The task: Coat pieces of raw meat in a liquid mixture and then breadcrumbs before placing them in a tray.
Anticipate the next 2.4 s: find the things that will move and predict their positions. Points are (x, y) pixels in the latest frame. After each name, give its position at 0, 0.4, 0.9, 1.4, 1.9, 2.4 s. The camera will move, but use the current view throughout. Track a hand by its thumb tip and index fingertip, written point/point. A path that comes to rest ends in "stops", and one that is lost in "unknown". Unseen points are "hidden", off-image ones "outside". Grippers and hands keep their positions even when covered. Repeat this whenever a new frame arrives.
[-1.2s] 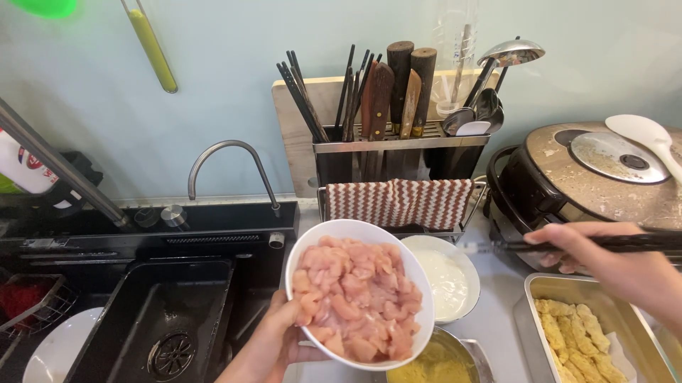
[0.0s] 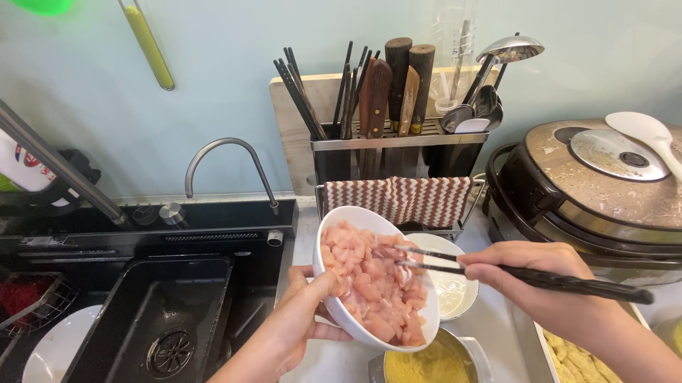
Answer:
white bowl of raw meat: (375, 280) (377, 275) (368, 273) (323, 292) (307, 298) (308, 296)
pair of black chopsticks: (524, 276) (470, 299) (535, 269) (485, 291) (484, 277) (506, 265)
small clump of raw meat pieces: hidden (409, 251) (435, 280) (425, 280) (425, 282) (434, 278)
left hand: (343, 271)/(325, 273) (349, 263)/(324, 268) (339, 264)/(318, 268) (279, 313)/(295, 301) (267, 332)/(282, 315) (275, 335)/(286, 320)
right hand: (474, 276)/(466, 262) (434, 296)/(426, 286) (501, 268)/(492, 256) (453, 285)/(448, 277) (453, 272)/(463, 283) (476, 265)/(484, 268)

